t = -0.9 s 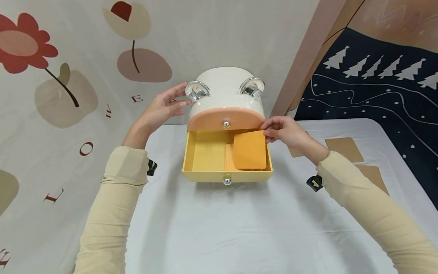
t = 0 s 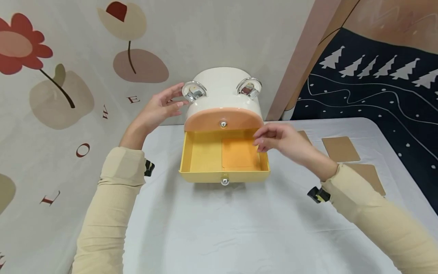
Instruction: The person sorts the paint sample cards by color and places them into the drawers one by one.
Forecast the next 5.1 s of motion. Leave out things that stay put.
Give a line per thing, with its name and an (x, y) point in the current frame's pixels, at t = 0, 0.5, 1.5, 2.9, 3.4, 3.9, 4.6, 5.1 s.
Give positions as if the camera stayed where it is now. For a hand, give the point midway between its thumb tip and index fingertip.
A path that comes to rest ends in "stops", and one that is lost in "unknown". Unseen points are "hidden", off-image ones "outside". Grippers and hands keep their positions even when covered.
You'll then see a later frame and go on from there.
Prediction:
yellow drawer: (224, 156) (224, 156) (225, 140) stops
pale green drawer: hidden hidden (225, 153) (225, 151) (226, 162) (227, 170) stops
right hand: (251, 141) (228, 189) (228, 150) (220, 159) (223, 185) (226, 203) (252, 169) (325, 152)

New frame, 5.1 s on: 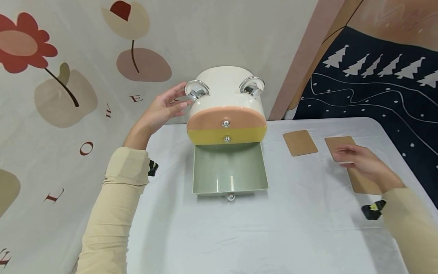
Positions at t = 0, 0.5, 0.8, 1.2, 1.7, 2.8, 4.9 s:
brown sample card: (365, 181) (365, 181) (367, 179) (366, 182) (360, 184) (250, 162) (233, 177)

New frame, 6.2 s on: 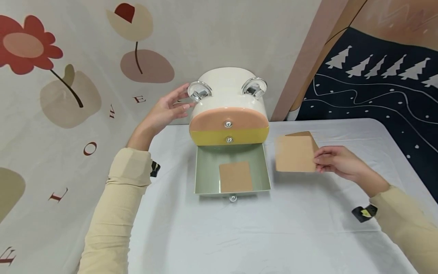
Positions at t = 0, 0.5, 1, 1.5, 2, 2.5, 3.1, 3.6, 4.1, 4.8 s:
brown sample card: (295, 154) (246, 168) (237, 177) (237, 177) (237, 177) (237, 177) (237, 177) (237, 177) hidden hidden
brown sample card: (306, 136) (306, 136) (306, 136) (306, 136) (302, 143) (303, 143) (305, 147) (268, 159) (238, 174) (234, 171)
right hand: (308, 160) (258, 170) (281, 156) (313, 143) (310, 150) (312, 151) (317, 155) (281, 168) (252, 176) (242, 205)

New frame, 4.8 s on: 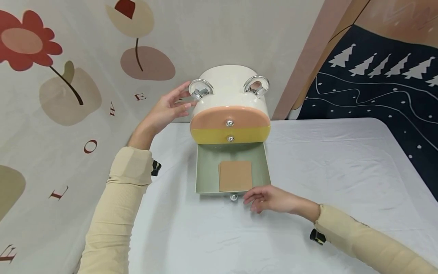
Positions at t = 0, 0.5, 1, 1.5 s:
right hand: (243, 204) (237, 205) (237, 188) unknown

